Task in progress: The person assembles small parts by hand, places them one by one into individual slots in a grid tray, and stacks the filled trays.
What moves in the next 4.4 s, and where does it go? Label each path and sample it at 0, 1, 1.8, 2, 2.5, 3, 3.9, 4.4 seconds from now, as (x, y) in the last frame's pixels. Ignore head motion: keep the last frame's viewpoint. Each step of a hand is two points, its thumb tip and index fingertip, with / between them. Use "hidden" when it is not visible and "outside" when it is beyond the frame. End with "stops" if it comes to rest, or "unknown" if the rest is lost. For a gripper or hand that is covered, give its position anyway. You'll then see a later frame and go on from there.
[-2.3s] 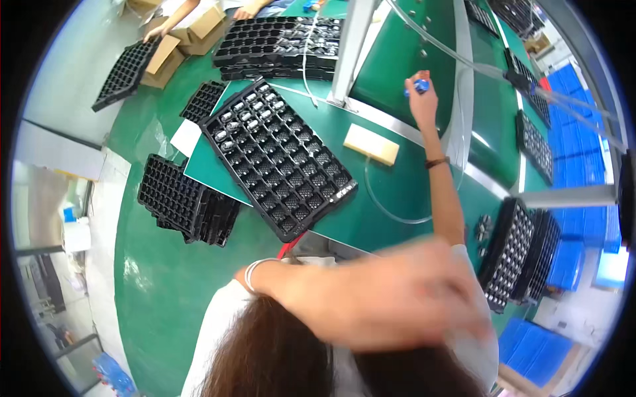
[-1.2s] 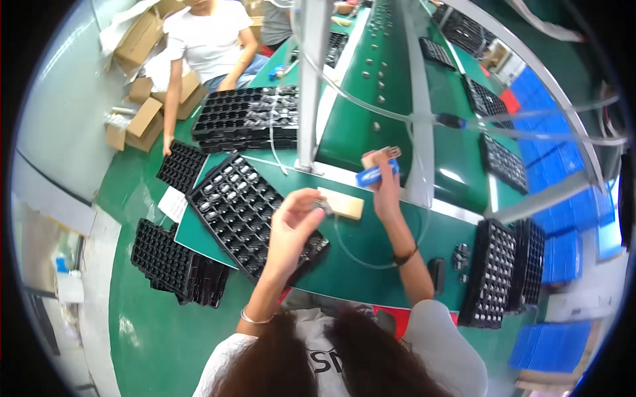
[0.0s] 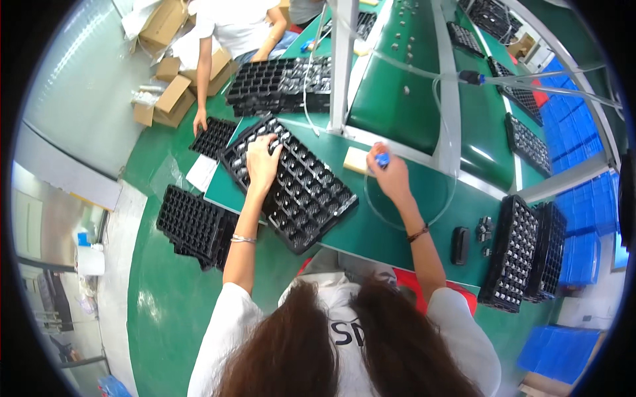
blue and orange hand tool: (382, 158) (373, 157) (415, 99) (416, 101) (382, 187) (398, 164) (379, 158) (377, 158)
small gray pronged part: hidden (272, 137) (332, 177) (336, 172) (357, 189) hidden hidden hidden
small gray pronged part: hidden hidden hidden hidden hidden hidden (290, 164) (316, 191)
left hand: (279, 146)/(275, 138) (274, 140)/(271, 141) (327, 179)/(330, 171) (328, 170)/(336, 164) (360, 192)/(360, 176) (280, 160)/(273, 150) (280, 158)/(288, 158) (307, 185)/(315, 184)
right hand: (370, 157)/(380, 156) (376, 182)/(391, 162) (404, 99)/(414, 93) (406, 99)/(417, 95) (374, 183)/(367, 178) (390, 159)/(393, 157) (373, 177)/(390, 154) (369, 165)/(377, 157)

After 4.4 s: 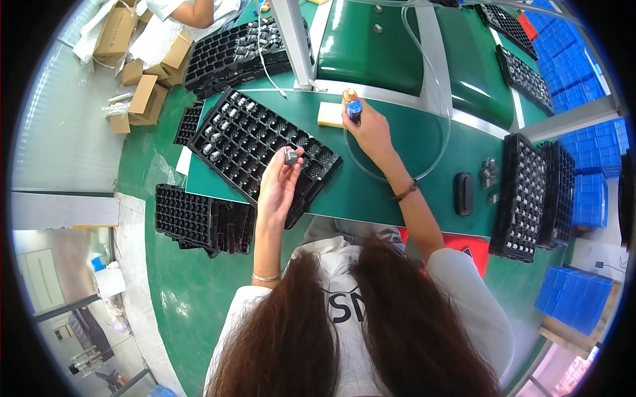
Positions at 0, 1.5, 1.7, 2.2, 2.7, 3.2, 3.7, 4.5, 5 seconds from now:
blue and orange hand tool: (353, 106) (349, 107) (349, 107) (349, 107) (349, 107) (349, 107) (349, 107) (380, 46) (395, 41)
small gray pronged part: (291, 157) (307, 186) (324, 194) (305, 205) (95, 391) hidden hidden (312, 163) (316, 141)
left hand: (279, 153)/(289, 149) (302, 172)/(307, 173) (327, 181)/(331, 172) (303, 193)/(311, 188) unknown
right hand: (345, 115)/(353, 105) (372, 138)/(386, 108) (407, 391)/outside outside unknown

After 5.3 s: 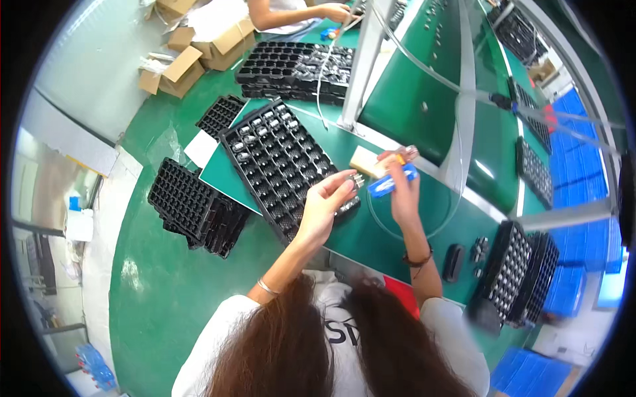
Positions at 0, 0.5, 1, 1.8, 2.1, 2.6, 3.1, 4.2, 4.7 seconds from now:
blue and orange hand tool: (394, 174) (384, 195) (392, 158) (389, 162) (387, 163) (397, 160) (389, 161) (392, 177) (387, 196)
small gray pronged part: (357, 181) (360, 198) hidden hidden hidden hidden hidden (426, 113) (426, 113)
small gray pronged part: hidden hidden hidden (248, 147) (258, 161) (305, 190) (308, 195) (359, 184) (361, 195)
left hand: (349, 182)/(355, 174) (360, 203)/(362, 188) (247, 160)/(241, 147) (244, 151)/(243, 147) (249, 159)/(254, 155) (296, 184)/(308, 181) (297, 191)/(309, 187) (358, 189)/(361, 178) (363, 201)/(364, 186)
right hand: (392, 162)/(383, 157) (379, 191)/(370, 183) (379, 157)/(387, 152) (376, 170)/(399, 153) (377, 165)/(390, 156) (383, 161)/(395, 155) (379, 164)/(389, 160) (385, 172)/(381, 163) (373, 196)/(371, 187)

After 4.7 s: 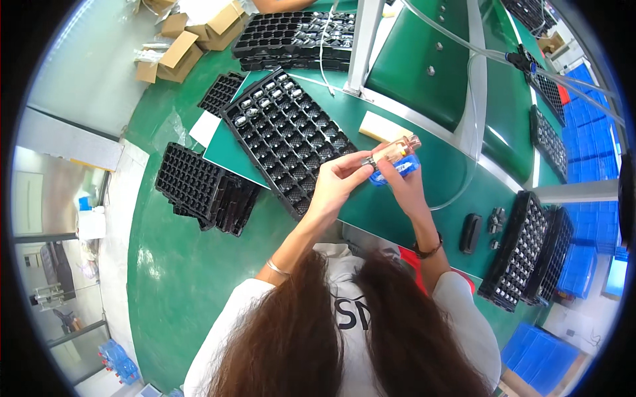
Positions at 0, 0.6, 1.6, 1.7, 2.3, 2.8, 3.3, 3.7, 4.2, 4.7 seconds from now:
blue and orange hand tool: (396, 162) (398, 124) (438, 72) (438, 70) (406, 152) (398, 158) (399, 123) (395, 126) (410, 101) (446, 66)
small gray pronged part: (368, 162) hidden hidden hidden (434, 66) (434, 66) (434, 66) (434, 66) (434, 66) hidden
small gray pronged part: hidden hidden (363, 155) (364, 154) (377, 156) (374, 160) hidden hidden hidden hidden
small gray pronged part: hidden hidden hidden hidden hidden hidden hidden hidden (261, 98) (306, 103)
left hand: (370, 168)/(370, 153) (299, 93)/(296, 92) (355, 146)/(363, 141) (356, 146)/(364, 142) (377, 158)/(380, 148) (371, 163)/(372, 149) (271, 101)/(267, 97) (265, 103)/(261, 96) (263, 101)/(262, 93) (306, 105)/(312, 95)
right hand: (381, 161)/(378, 152) (383, 128)/(396, 123) (424, 69)/(435, 70) (424, 69)/(436, 69) (396, 150)/(391, 140) (386, 156)/(382, 146) (383, 128)/(399, 118) (391, 159)/(415, 143) (395, 100)/(405, 96) (435, 65)/(445, 65)

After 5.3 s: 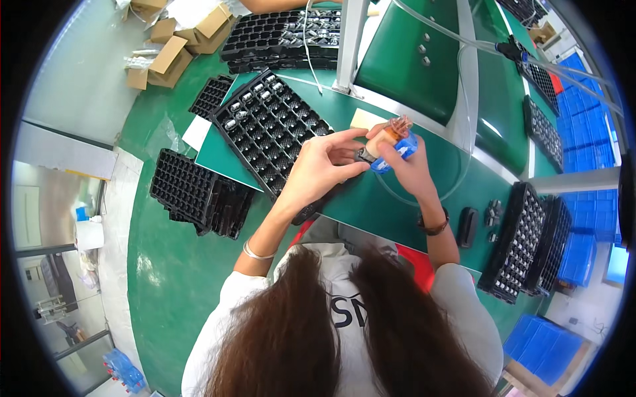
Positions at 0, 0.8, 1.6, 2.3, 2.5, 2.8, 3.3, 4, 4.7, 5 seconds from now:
blue and orange hand tool: (394, 146) (394, 163) (388, 122) (383, 125) (385, 108) (425, 66) (430, 67) (395, 159) (388, 119) (384, 120)
small gray pronged part: (365, 155) (366, 167) hidden hidden hidden hidden hidden (434, 62) stops
small gray pronged part: hidden hidden hidden (267, 90) (291, 120) (332, 156) (365, 137) (371, 153) hidden hidden
left hand: (364, 166)/(364, 134) (365, 182)/(369, 144) (266, 108)/(260, 97) (262, 89)/(264, 89) (284, 113)/(299, 115) (319, 144)/(339, 141) (359, 134)/(366, 125) (366, 161)/(369, 151) (246, 114)/(244, 104) (245, 116)/(245, 108)
right hand: (382, 146)/(374, 137) (380, 165)/(373, 157) (373, 124)/(383, 117) (377, 141)/(398, 123) (372, 109)/(383, 101) (414, 63)/(423, 62) (421, 61)/(430, 62) (381, 153)/(376, 147) (373, 130)/(396, 111) (386, 162)/(407, 142)

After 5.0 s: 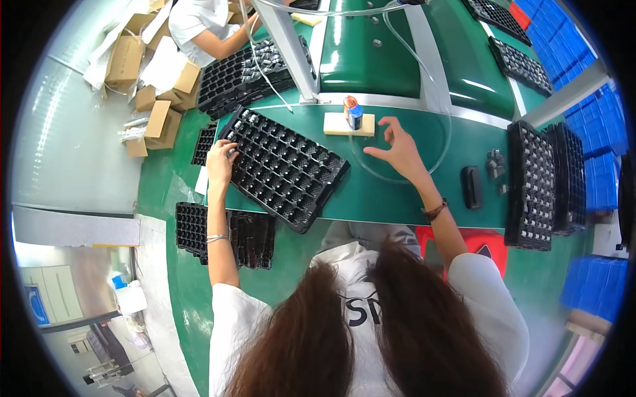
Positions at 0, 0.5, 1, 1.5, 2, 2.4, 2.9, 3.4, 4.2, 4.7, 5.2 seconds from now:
blue and orange hand tool: (353, 113) (355, 114) (355, 114) (380, 47) (366, 86) (359, 136) (363, 113) (354, 112) (381, 117) (590, 183) (582, 188)
small gray pronged part: hidden hidden (227, 148) (273, 136) (316, 132) (340, 148) hidden hidden hidden hidden hidden
small gray pronged part: hidden hidden hidden hidden hidden hidden hidden (224, 162) (281, 178) (308, 186) (306, 175)
left hand: (236, 152)/(234, 145) (232, 154)/(228, 145) (230, 150)/(227, 146) (259, 134)/(271, 123) (310, 134)/(315, 125) (339, 154)/(340, 143) (243, 159)/(235, 151) (229, 165)/(222, 154) (270, 166)/(279, 166) (302, 168)/(307, 177) (299, 165)/(309, 160)
right hand: (368, 151)/(382, 125) (349, 121)/(357, 110) (350, 120)/(357, 108) (370, 50)/(380, 48) (358, 80)/(356, 77) (348, 136)/(342, 129) (351, 118)/(359, 113) (354, 134)/(372, 110) (367, 121)/(373, 107) (579, 175)/(581, 180) (574, 185)/(580, 191)

